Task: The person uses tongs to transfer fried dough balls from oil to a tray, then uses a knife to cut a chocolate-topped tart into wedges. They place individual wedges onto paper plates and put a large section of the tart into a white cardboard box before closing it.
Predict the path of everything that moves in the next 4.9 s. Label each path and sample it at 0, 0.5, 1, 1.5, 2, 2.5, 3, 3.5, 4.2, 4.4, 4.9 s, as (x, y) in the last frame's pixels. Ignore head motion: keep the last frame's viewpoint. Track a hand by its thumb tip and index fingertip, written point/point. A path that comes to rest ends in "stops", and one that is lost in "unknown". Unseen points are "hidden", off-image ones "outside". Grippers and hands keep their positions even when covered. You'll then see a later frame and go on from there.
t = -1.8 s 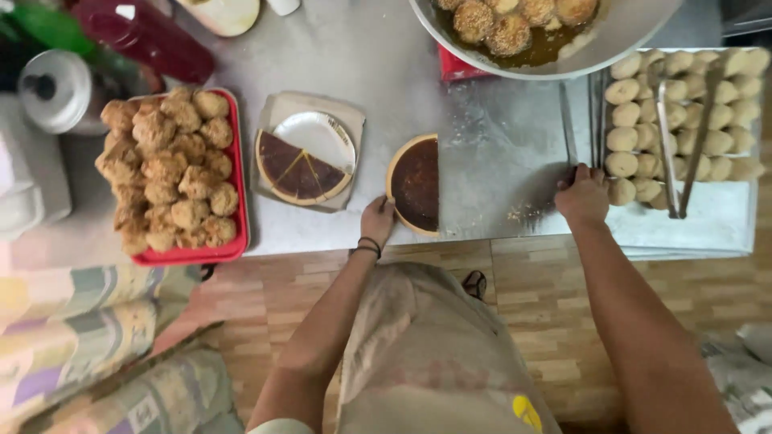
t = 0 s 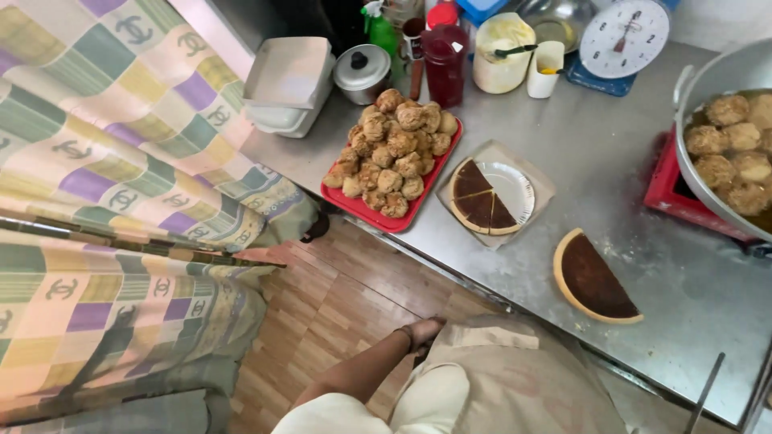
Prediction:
black-handled knife: hidden (683, 411) (630, 376) (625, 363) (604, 327) (599, 326) (599, 325) (600, 333) (605, 318) (605, 319) (607, 310)
left hand: (449, 323)/(443, 323) (459, 332)/(455, 330) (596, 307)/(572, 292) (592, 316)/(560, 292) (618, 312)/(563, 278) (615, 314)/(560, 280) (610, 315)/(560, 281) (607, 317)/(560, 282) stops

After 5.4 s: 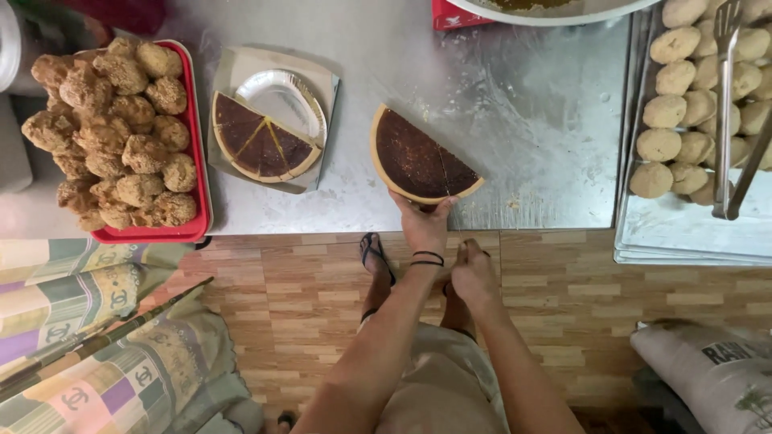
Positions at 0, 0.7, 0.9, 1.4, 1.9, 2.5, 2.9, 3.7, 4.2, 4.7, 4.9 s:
black-handled knife: (456, 223) (535, 164) (529, 129) (529, 129) (529, 129) (529, 129) (529, 129) (559, 162) (463, 199) (442, 189) (439, 190)
chocolate-topped tart wedge: hidden hidden hidden (468, 156) (321, 116) (307, 133) stops
left hand: (456, 195)/(386, 181) (402, 235)/(393, 221) (376, 261)/(373, 252) (332, 268)/(331, 258) (285, 259)/(282, 247) (280, 256)/(277, 244) (344, 213)/(346, 203) (413, 194)/(404, 200) (414, 189)/(381, 179) (427, 185)/(369, 176) (426, 186)/(371, 174)
right hand: (463, 243)/(459, 243) (544, 204)/(550, 196) (500, 195)/(508, 186) (481, 169)/(488, 162) (334, 110)/(342, 98) (322, 117)/(327, 112) (336, 126)/(340, 105) (558, 204)/(551, 194) (478, 244)/(465, 248) (458, 231)/(448, 237) (453, 234)/(443, 242)

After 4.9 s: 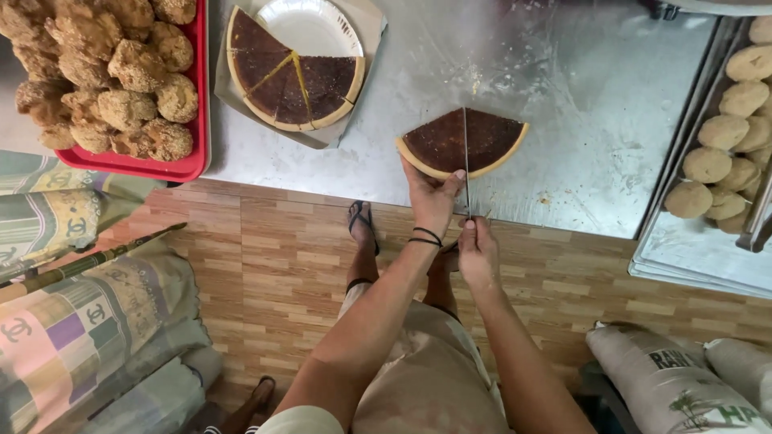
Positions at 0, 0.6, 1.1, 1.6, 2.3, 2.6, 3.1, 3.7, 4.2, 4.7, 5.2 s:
black-handled knife: (467, 171) (467, 167) (470, 156) (468, 162) (463, 247) (490, 229) (430, 164) (422, 163) (420, 151) (416, 155) (414, 145)
chocolate-topped tart section: (462, 142) (462, 141) (468, 146) (466, 141) (469, 144) (430, 147) (414, 142) (419, 140) (419, 139) (418, 139) (416, 133)
left hand: (463, 166)/(401, 142) (461, 169)/(402, 143) (464, 174)/(412, 150) (466, 175)/(410, 150) (466, 165)/(407, 148) (406, 150)/(399, 150) (410, 162)/(381, 149) (416, 164)/(390, 149) (416, 162)/(387, 149) (415, 161)/(386, 147) (413, 158)/(385, 142)
right hand: (472, 221)/(458, 227) (470, 217)/(461, 228) (473, 207)/(461, 219) (470, 201)/(459, 217) (470, 290)/(462, 293) (493, 277)/(477, 293) (441, 213)/(429, 226) (429, 217)/(423, 228) (427, 198)/(421, 209) (429, 204)/(421, 221) (428, 194)/(421, 208)

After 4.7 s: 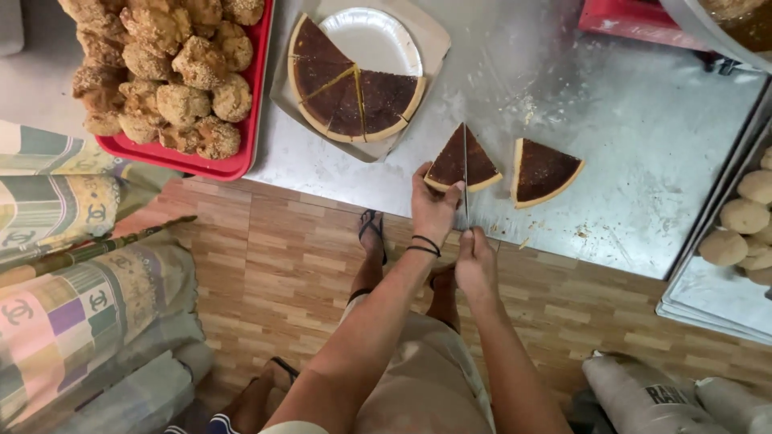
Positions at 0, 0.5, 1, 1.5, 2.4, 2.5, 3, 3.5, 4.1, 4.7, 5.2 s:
black-handled knife: (466, 178) (464, 168) (465, 178) (494, 283) (581, 199) (572, 196) (573, 196) (576, 190) (576, 194) (571, 200) (554, 255)
chocolate-topped tart wedge: (543, 171) (543, 171) (543, 171) (543, 171) (574, 176) (576, 176) (571, 176) (572, 176) (572, 177) (574, 172) (580, 178)
left hand: (461, 184)/(430, 166) (460, 181)/(431, 161) (470, 187)/(430, 163) (462, 190)/(416, 164) (567, 196)/(532, 175) (566, 196)/(531, 173) (561, 196)/(532, 174) (561, 194)/(530, 172) (561, 193)/(533, 171) (568, 193)/(537, 168) (582, 202)/(544, 172)
right hand: (472, 228)/(461, 243) (471, 217)/(462, 230) (468, 218)/(456, 233) (500, 318)/(492, 332) (577, 251)/(558, 266) (564, 248)/(549, 260) (568, 248)/(549, 261) (568, 241)/(550, 254) (570, 241)/(554, 250) (574, 232)/(552, 243) (552, 287)/(535, 292)

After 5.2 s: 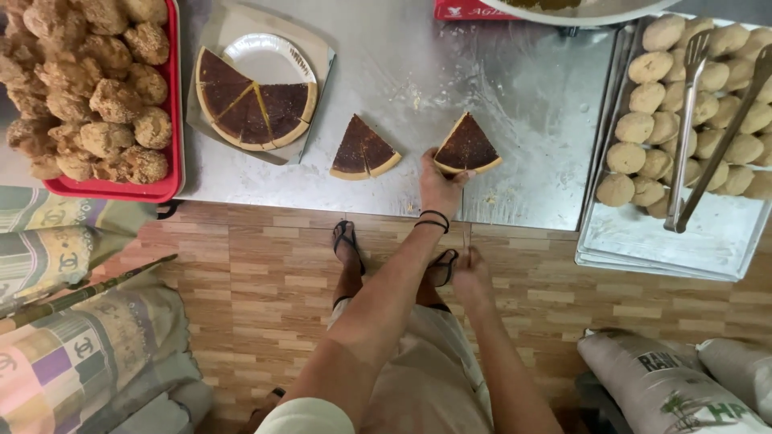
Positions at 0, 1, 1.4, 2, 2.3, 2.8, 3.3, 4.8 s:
black-handled knife: (466, 223) (547, 134) stops
chocolate-topped tart section: (363, 151) (363, 151) (363, 151) (363, 151) (363, 151) (363, 151) (363, 151) (254, 199)
chocolate-topped tart wedge: (467, 147) (433, 184) (143, 51) (194, 22) (231, 29) (245, 61) (243, 65) (241, 56)
chocolate-topped tart wedge: hidden (478, 143) (335, 65) (287, 71) (272, 68) stops
left hand: (474, 168)/(440, 148) (409, 194)/(406, 194) (120, 53)/(132, 50) (170, 17)/(181, 14) (208, 15)/(219, 13) (225, 38)/(232, 33) (222, 45)/(231, 39) (222, 211)/(224, 202)
right hand: (467, 252)/(458, 261) (484, 149)/(491, 147) (354, 66)/(364, 50) (300, 57)/(301, 48) (281, 51)/(286, 38) (361, 97)/(363, 71) (404, 170)/(414, 155) (273, 20)/(271, 7)

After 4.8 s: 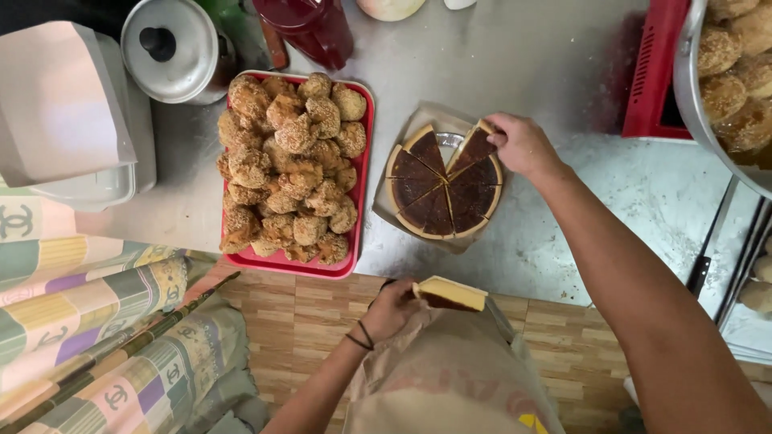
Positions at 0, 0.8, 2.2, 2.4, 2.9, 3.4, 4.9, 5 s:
chocolate-topped tart section: (451, 294) (443, 114) (457, 144) (458, 142) (447, 139) stops
left hand: (424, 305)/(425, 296) (432, 108)/(436, 102) (448, 124)/(445, 127) (447, 122)/(446, 129) (419, 144)/(420, 136) (400, 221)/(384, 190) (417, 235)/(398, 217) (422, 237)/(396, 214)
right hand: (488, 137)/(484, 123) (486, 139)/(470, 124) (482, 142)/(479, 133) (483, 142)/(478, 134) (482, 143)/(479, 134) (475, 143)/(475, 131) (486, 162)/(486, 153) (486, 163)/(488, 152)

